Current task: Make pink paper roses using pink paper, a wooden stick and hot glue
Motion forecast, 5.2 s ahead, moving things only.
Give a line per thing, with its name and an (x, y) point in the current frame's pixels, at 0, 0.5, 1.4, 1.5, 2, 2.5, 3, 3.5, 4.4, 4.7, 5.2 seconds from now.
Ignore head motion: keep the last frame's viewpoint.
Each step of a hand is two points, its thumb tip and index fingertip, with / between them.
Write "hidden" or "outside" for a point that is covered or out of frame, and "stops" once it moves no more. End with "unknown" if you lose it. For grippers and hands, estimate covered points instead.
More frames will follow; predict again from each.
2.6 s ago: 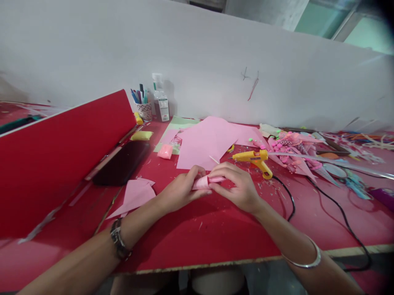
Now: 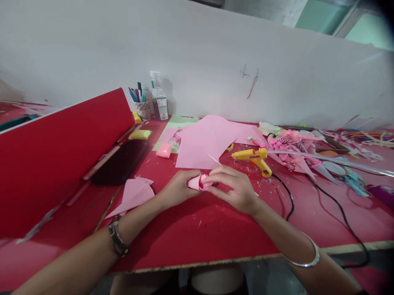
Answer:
pink paper rose: (199, 183) (199, 183) (201, 189) (203, 186) (204, 178) (208, 174) (209, 169) (201, 176) (201, 194) (203, 196) (204, 191)
left hand: (208, 189)/(202, 190) (209, 191)/(206, 191) (210, 193)/(211, 187) (209, 194)/(209, 184) (208, 193)/(203, 194) (212, 198)/(206, 200) (210, 191)/(209, 198) (208, 189)/(210, 174) (217, 205)/(219, 194) (218, 204)/(215, 200) (219, 199)/(213, 197)
right hand: (210, 190)/(203, 184) (206, 191)/(202, 183) (200, 197)/(195, 180) (203, 194)/(197, 179) (201, 190)/(199, 182) (207, 178)/(204, 176) (204, 183)/(199, 179) (201, 190)/(194, 182) (204, 195)/(202, 196) (204, 196)/(202, 199) (202, 193)/(209, 201)

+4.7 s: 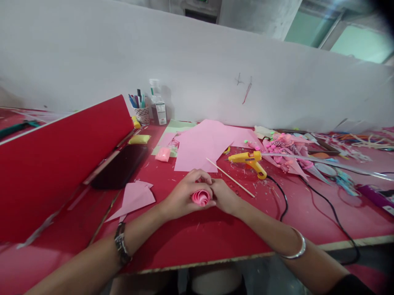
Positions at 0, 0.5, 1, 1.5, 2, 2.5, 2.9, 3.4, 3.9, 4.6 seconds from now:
pink paper rose: (201, 197) (202, 193) (205, 182) (191, 168) (190, 168) (202, 167) (202, 178) (201, 181) stops
bag of pink clay: (163, 154) (163, 154) (163, 154) (163, 154) (163, 154) (163, 155) (163, 155) (193, 163) (196, 169) (198, 183)
left hand: (215, 205)/(212, 201) (217, 200)/(211, 198) (212, 190)/(213, 188) (202, 175)/(201, 178) (201, 172)/(205, 180) (180, 162)/(174, 162) (166, 159)/(163, 149) (183, 170)/(191, 156) (189, 177)/(197, 165) (199, 188)/(203, 168)
right hand: (203, 198)/(200, 201) (200, 196)/(208, 203) (199, 191)/(205, 194) (197, 190)/(199, 199) (197, 189)/(196, 200) (203, 180)/(205, 194) (203, 182)/(210, 197) (212, 172)/(206, 167) (211, 173)/(205, 172) (202, 189)/(196, 181)

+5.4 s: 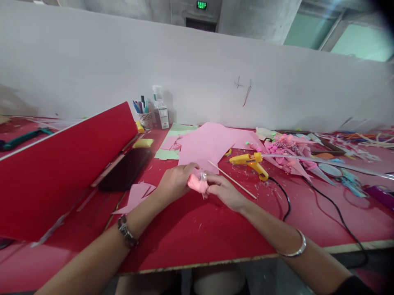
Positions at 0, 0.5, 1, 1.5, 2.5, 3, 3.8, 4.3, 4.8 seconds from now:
pink paper rose: (201, 182) (201, 182) (201, 182) (201, 182) (200, 176) (197, 176) (189, 169) (193, 176) (193, 174)
bag of pink clay: (198, 184) (169, 163) (165, 162) stops
small piece of pink clay: hidden (217, 171) (211, 180) (209, 182) (223, 175) (213, 173) (208, 180) stops
left hand: (191, 181)/(196, 170) (165, 167)/(163, 157) (189, 173)/(191, 160) (194, 177)/(198, 167) (205, 193)/(205, 186) (197, 183)/(191, 182) (199, 175)/(197, 169) (206, 182)/(203, 178) (206, 181)/(206, 181)
right hand: (206, 191)/(205, 196) (219, 167)/(220, 167) (207, 179)/(201, 175) (204, 185)/(196, 177) (221, 164)/(221, 179) (214, 169)/(211, 170) (207, 178)/(205, 184) (204, 186)/(199, 174) (204, 184)/(201, 178)

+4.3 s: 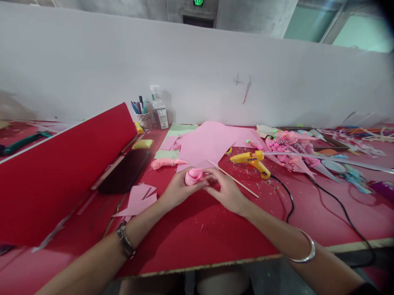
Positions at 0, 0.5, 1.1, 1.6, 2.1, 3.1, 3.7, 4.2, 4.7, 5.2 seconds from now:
pink paper rose: (193, 177) (193, 175) (183, 165) (184, 167) (189, 173) (195, 178) stops
small piece of pink clay: (207, 178) (208, 181) (202, 184) (208, 180) (211, 177) (216, 170) (219, 173) (218, 168) (218, 170) (217, 172)
left hand: (207, 182)/(204, 178) (207, 181)/(207, 181) (193, 168)/(193, 165) (195, 172)/(195, 173) (199, 179)/(200, 179) (199, 185)/(203, 180) (199, 183)/(199, 183) (200, 183)/(202, 179) (200, 183)/(201, 181) (200, 183)/(200, 182)
right hand: (205, 186)/(200, 174) (205, 184)/(202, 179) (206, 184)/(197, 183) (207, 181)/(204, 182) (210, 176)/(201, 179) (215, 170)/(213, 169) (218, 167)/(216, 177) (217, 167)/(212, 166) (214, 170)/(209, 166) (212, 172)/(209, 173)

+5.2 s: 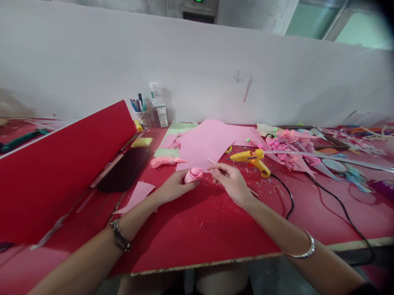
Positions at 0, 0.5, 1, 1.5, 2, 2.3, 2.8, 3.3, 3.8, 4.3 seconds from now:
small piece of pink clay: (216, 170) (217, 168) (219, 167) (216, 168) (217, 167) (214, 169) (211, 168) (209, 172) stops
right hand: (212, 170)/(208, 171) (214, 169)/(213, 169) (220, 164)/(214, 165) (217, 166)/(211, 164) (218, 165)/(215, 164) (213, 169)/(215, 167) (212, 172)/(211, 166) (209, 176)/(209, 171) (208, 178)/(207, 175) (210, 173)/(208, 170)

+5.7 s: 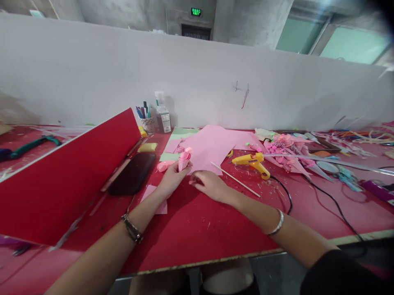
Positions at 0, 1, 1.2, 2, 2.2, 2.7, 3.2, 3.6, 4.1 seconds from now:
pink paper rose: (183, 161) (191, 170) (192, 170) (191, 170) (192, 170) (195, 174) (197, 174) stops
small piece of pink clay: (188, 151) (197, 160) (198, 161) (198, 162) (199, 162) (205, 169) (210, 173) (211, 176) (204, 175)
left hand: (191, 168)/(191, 167) (204, 175)/(202, 179) (204, 176)/(201, 180) (204, 176)/(199, 180) (204, 176)/(199, 181) (204, 179)/(206, 179) (200, 176)/(201, 179) (196, 181)/(200, 180) (195, 181)/(199, 177)
right hand: (192, 184)/(191, 184) (212, 170)/(211, 170) (222, 162)/(220, 161) (212, 170)/(209, 169) (217, 165)/(211, 162) (215, 167)/(210, 164) (217, 166)/(213, 163) (214, 170)/(209, 168) (208, 175)/(202, 174)

